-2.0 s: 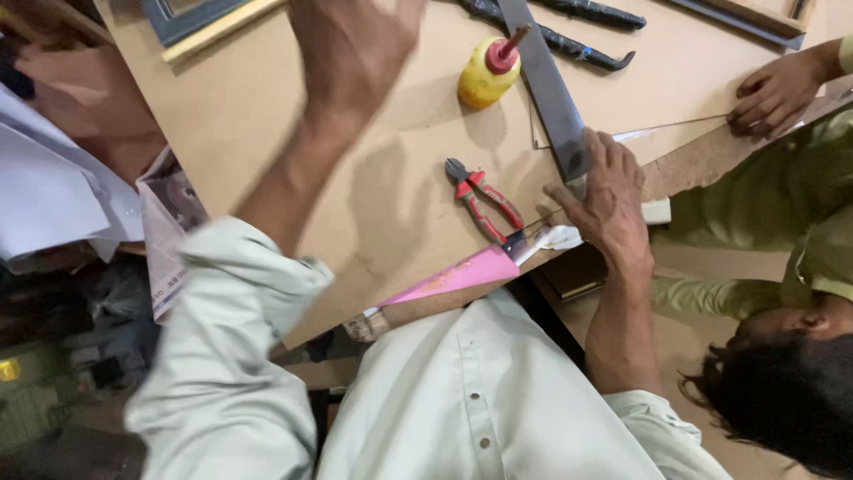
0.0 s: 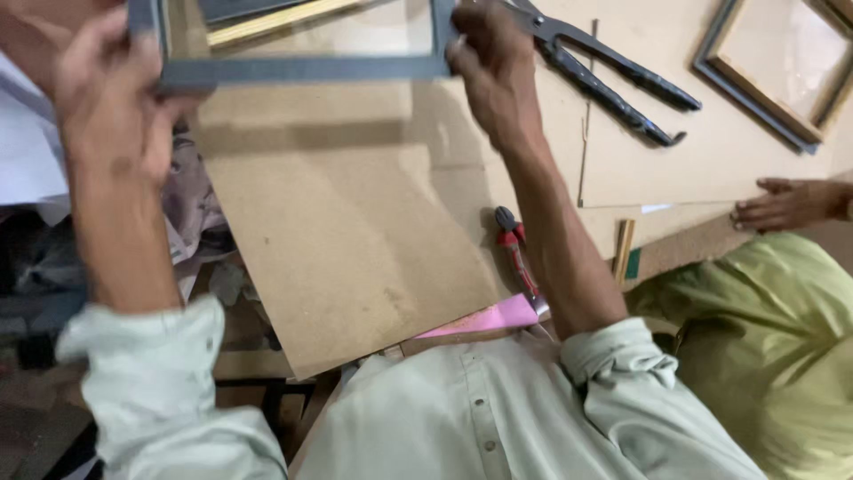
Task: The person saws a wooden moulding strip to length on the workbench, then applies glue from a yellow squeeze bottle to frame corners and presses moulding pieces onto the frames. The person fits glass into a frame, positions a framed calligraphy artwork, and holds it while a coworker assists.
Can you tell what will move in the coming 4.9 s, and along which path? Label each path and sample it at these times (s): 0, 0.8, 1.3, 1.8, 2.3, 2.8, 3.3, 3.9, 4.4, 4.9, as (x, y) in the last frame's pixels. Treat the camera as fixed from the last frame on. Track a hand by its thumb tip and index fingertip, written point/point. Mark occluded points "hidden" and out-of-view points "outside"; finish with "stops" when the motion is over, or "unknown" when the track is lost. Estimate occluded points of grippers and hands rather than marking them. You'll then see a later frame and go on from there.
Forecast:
grey picture frame with glass: (301, 11) (385, 220) (400, 227) (398, 218) (401, 203) (401, 208) (401, 210) (407, 210) stops
yellow glue bottle with red nozzle: hidden hidden hidden hidden (514, 190) (510, 185) (479, 201) (434, 222) (395, 241) (374, 244)
red-handled cutting pliers: (513, 251) outside outside stops
left hand: (153, 49)/(146, 12) (330, 320)/(297, 285) (308, 343)/(278, 329) (341, 326)/(303, 277) (364, 334)/(327, 280) (363, 337)/(326, 283) (360, 337)/(327, 284) (366, 337)/(342, 287) (369, 329)/(348, 288) (368, 328)/(346, 292)
right hand: (453, 45)/(452, 33) (568, 9)/outside unknown

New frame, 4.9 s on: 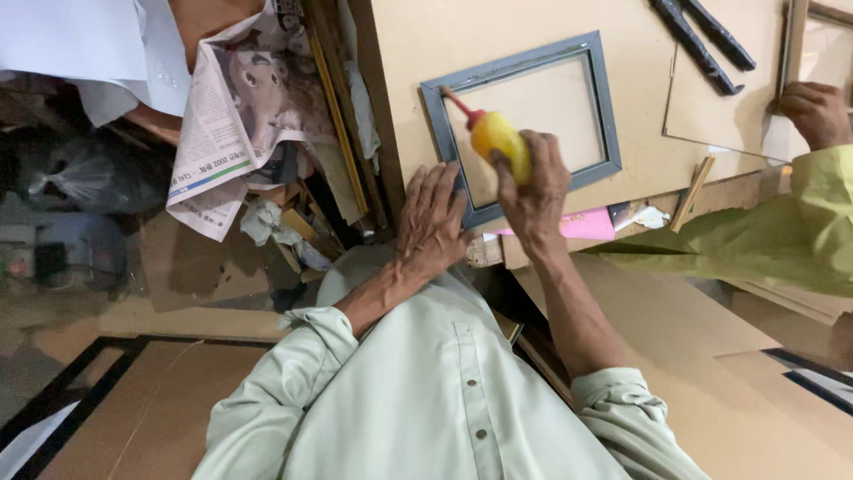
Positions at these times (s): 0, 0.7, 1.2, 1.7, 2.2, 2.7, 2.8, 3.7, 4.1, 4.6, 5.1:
grey picture frame with glass: (520, 129) (508, 98) (501, 98) (501, 98) (501, 98) (501, 98) (501, 98) (506, 75) (539, 74) stops
yellow glue bottle with red nozzle: (500, 145) (539, 46) (531, 38) (526, 65) (517, 107) (507, 147) (508, 159) (650, 53) outside outside (592, 19)
left hand: (471, 236)/(460, 194) (441, 196)/(441, 168) (462, 207)/(453, 178) (469, 214)/(459, 191) (474, 223)/(463, 203) (492, 221)/(472, 205) (495, 216)/(467, 201) (472, 52)/outside (445, 137)/(423, 123) (455, 182)/(434, 167) (452, 191)/(433, 176)
right hand: (502, 152)/(522, 135) (535, 56)/(550, 37) (526, 55)/(534, 29) (521, 90)/(528, 65) (515, 129)/(519, 103) (510, 152)/(512, 128) (512, 160)/(514, 134) (656, 57)/(667, 36) (595, 3)/outside (596, 6)/outside (586, 36)/(602, 13)

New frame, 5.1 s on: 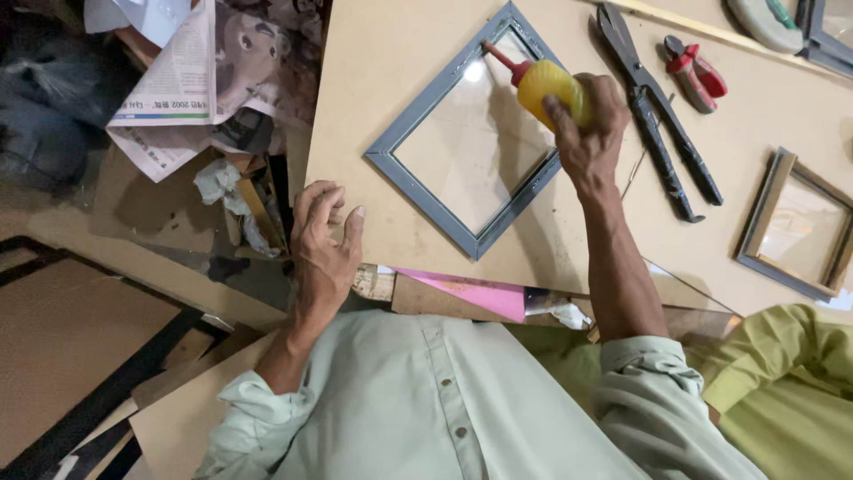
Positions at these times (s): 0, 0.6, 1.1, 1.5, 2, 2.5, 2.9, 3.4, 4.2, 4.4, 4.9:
grey picture frame with glass: (490, 131) (490, 131) (490, 131) (490, 131) (490, 131) (498, 134) (463, 137) (491, 159) stops
yellow glue bottle with red nozzle: (552, 96) (494, 159) (490, 172) (476, 180) (457, 217) (538, 278) (561, 290) (574, 162) (549, 108) (549, 110) (528, 130)
left hand: (358, 211)/(342, 189) (348, 216)/(331, 195) (348, 221)/(333, 200) (367, 229)/(353, 208) (415, 250)/(404, 229) (427, 208)/(389, 186) (363, 132)/(357, 94) (400, 77)/(400, 45) (239, 176)/(219, 177) (259, 237)/(236, 239) (317, 295)/(323, 305)
right hand: (543, 110)/(563, 93) (502, 155)/(517, 133) (495, 169)/(508, 148) (476, 185)/(490, 164) (468, 222)/(487, 200) (546, 293)/(556, 268) (567, 302)/(583, 278) (572, 164)/(597, 154) (538, 116)/(562, 104) (535, 127)/(557, 113) (514, 148)/(533, 131)

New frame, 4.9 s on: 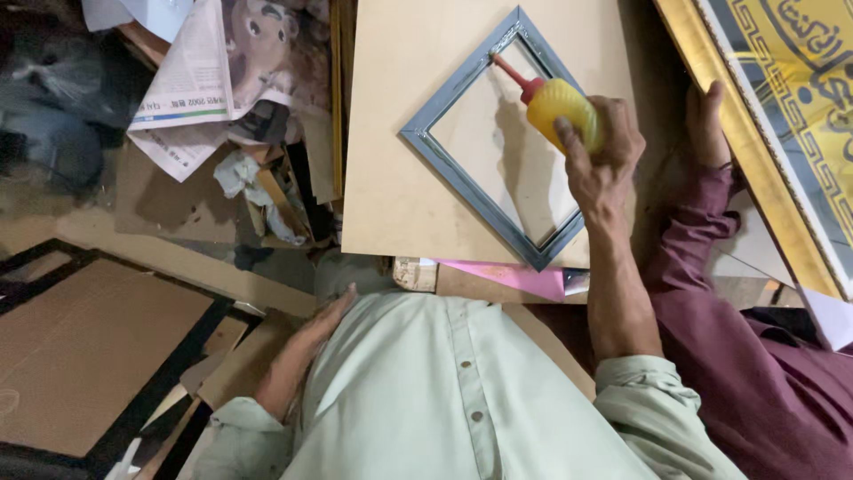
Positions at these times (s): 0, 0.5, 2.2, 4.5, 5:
yellow glue bottle with red nozzle: (564, 115) (536, 149) (581, 99) hidden (684, 279)
left hand: (350, 284)/(354, 292) (350, 277)/(354, 290) (323, 276)/(323, 280) (400, 121)/(396, 122) (417, 127)/(407, 133)
right hand: (549, 134)/(569, 116) (531, 160)/(552, 141) (578, 102)/(609, 91) unknown

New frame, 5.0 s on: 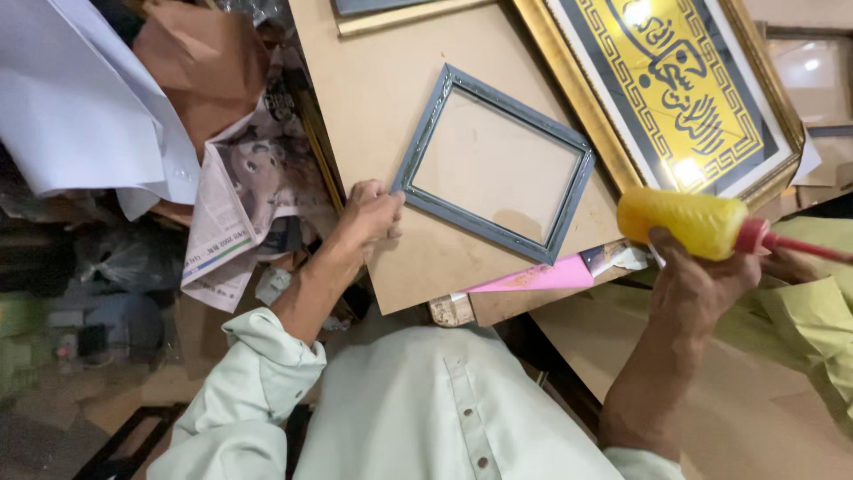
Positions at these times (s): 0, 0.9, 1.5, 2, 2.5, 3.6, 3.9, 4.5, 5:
grey picture frame with glass: (494, 164) (491, 175) (332, 69) outside outside hidden hidden hidden hidden
yellow glue bottle with red nozzle: (682, 223) (581, 278) (530, 246) (453, 95) (457, 121) (458, 127) (456, 108) (459, 86) (459, 86)
gold-framed calligraphy artwork: (666, 73) (666, 73) (666, 73) (666, 73) (666, 73) (666, 73) (666, 73) (666, 73) (613, 191)
white paper corner protector: (566, 226) (566, 226) (566, 226) (566, 226) (566, 226) (566, 226) (566, 226) (566, 226) (551, 235)
left hand: (401, 192)/(395, 199) (384, 190)/(391, 192) (174, 130)/(198, 120) outside outside outside outside (407, 189)/(402, 163) (540, 207)/(582, 190)
right hand: (661, 231)/(709, 204) (573, 293)/(587, 260) (518, 267)/(531, 232) (438, 113)/(468, 86) (447, 136)/(469, 117) (456, 147)/(470, 119) (454, 134)/(463, 109) (450, 130)/(495, 87) (539, 257)/(566, 230)

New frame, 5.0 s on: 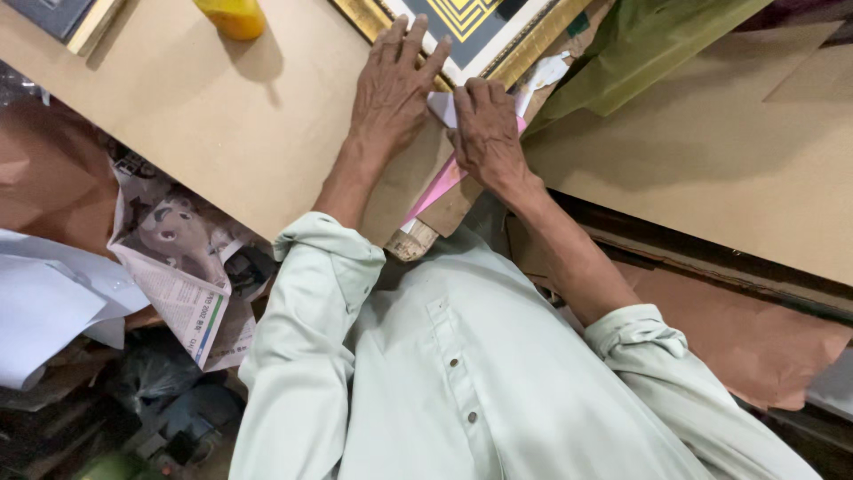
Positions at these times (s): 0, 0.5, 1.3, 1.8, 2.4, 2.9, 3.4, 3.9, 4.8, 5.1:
gold-framed calligraphy artwork: (467, 16) (464, 21) (459, 27) (462, 28) (457, 36) (459, 31) outside outside outside outside
white paper corner protector: (444, 107) (436, 110) (455, 128) (466, 128) (447, 139) (438, 142) (414, 130) (418, 140) (418, 140) (432, 165)
left hand: (419, 85)/(444, 36) (402, 93)/(427, 48) (427, 131)/(432, 127) (467, 142)/(458, 108) (478, 164)/(470, 147) (473, 180)/(471, 173) (445, 120)/(436, 141) (469, 160)/(422, 141) (429, 240)/(360, 171) (408, 133)/(420, 120)
right hand: (454, 134)/(458, 90) (445, 132)/(457, 111) (486, 143)/(475, 129) (498, 136)/(504, 114) (517, 92)/(542, 62) (524, 50)/(530, 52) (545, 30)/(547, 27) (541, 34)/(543, 32) (547, 41)/(553, 48) (539, 46)/(545, 52)

